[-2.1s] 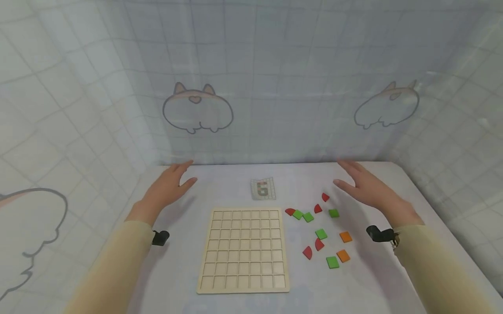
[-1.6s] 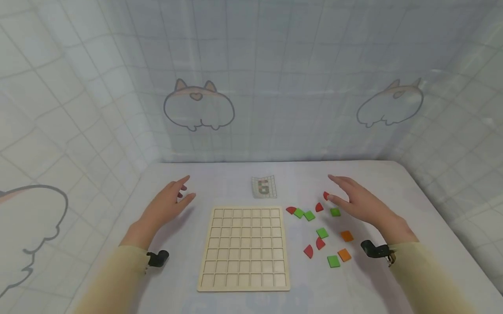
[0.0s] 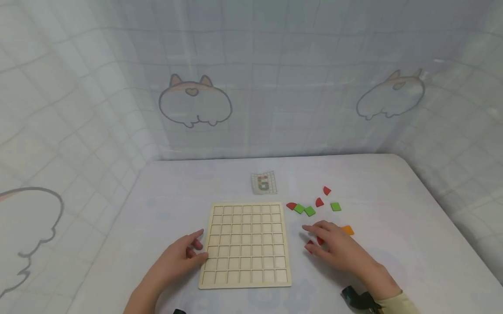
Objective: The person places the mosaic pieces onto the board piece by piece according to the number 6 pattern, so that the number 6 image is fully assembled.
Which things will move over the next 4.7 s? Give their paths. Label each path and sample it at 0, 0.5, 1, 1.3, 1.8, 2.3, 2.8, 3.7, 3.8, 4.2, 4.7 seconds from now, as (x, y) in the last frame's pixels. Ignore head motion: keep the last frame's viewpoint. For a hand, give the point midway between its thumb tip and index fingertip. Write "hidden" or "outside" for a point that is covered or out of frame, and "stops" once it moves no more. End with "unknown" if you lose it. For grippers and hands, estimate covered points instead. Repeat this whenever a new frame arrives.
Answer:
red quarter-circle mosaic piece: (310, 247) (310, 247) (308, 249) (306, 249) (305, 251) (301, 230) (277, 217) (258, 215) (257, 217) stops
right hand: (298, 242) (296, 249) (295, 254) (297, 253) (298, 256) (292, 235) (268, 222) (250, 221) (248, 223) (246, 226) (245, 226)

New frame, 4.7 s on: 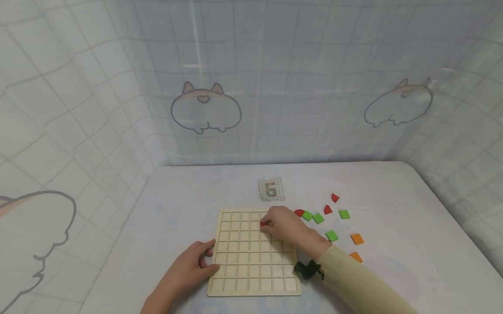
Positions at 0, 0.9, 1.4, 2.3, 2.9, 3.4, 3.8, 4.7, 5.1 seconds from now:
orange square mosaic piece: (358, 239) (358, 239) (358, 239) (358, 238) (357, 238) (357, 239) (353, 232) (296, 216) (272, 215)
right hand: (253, 231) (255, 230) (286, 227) (342, 235) (350, 241) (351, 244) (348, 237) (288, 220) (265, 221)

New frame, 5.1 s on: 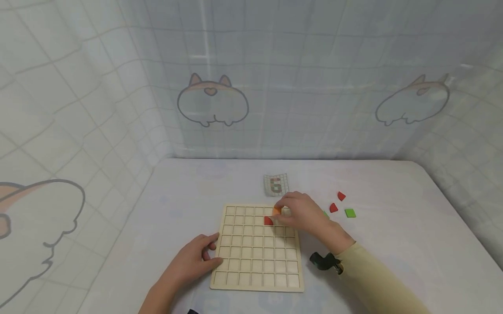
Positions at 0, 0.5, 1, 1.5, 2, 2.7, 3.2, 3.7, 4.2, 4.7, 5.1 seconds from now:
orange square mosaic piece: (277, 211) (262, 216) (260, 219) stops
right hand: (269, 217) (254, 222) (252, 224) (249, 224) (248, 223) (263, 214) (279, 213) (302, 211) (326, 209) (328, 211) (329, 214)

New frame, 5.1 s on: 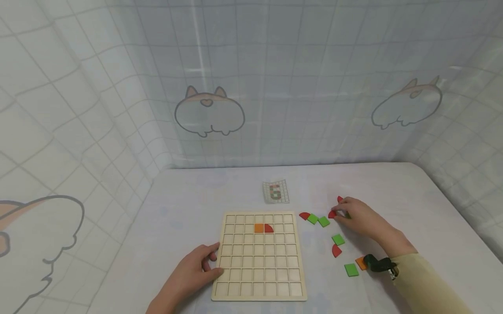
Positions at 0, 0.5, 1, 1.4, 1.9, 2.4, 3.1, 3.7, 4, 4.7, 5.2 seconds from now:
red quarter-circle mosaic piece: (332, 215) (332, 216) (318, 211) (298, 213) (272, 219) (254, 224) (249, 229) stops
right hand: (329, 219) (329, 221) (315, 216) (294, 218) (268, 224) (249, 228) (244, 233) (244, 234) (245, 233) (254, 227) (277, 226)

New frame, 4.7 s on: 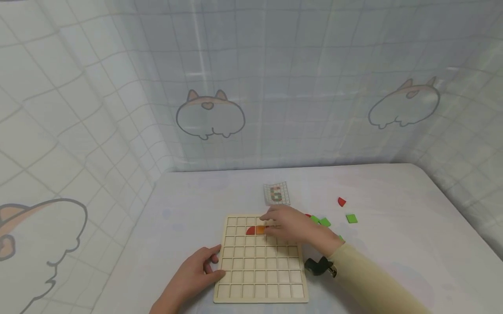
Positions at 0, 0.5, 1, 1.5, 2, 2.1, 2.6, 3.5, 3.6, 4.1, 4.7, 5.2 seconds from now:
green square mosaic piece: (341, 238) (341, 238) (341, 238) (341, 238) (341, 238) (341, 238) (339, 240) (339, 235) (337, 232) (322, 228) (299, 227) (280, 228)
right hand: (255, 229) (279, 227) (301, 228) (320, 232) (329, 237) (330, 238) (333, 244) (334, 241) (332, 239) (317, 235) (293, 231) (274, 232)

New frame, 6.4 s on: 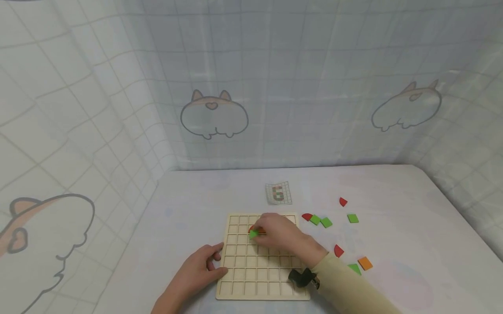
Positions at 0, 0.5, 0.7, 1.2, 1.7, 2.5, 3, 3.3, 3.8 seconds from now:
right hand: (247, 240) (246, 243) (247, 244) (246, 245) (247, 244) (255, 240) (283, 238) (300, 243) (317, 245)

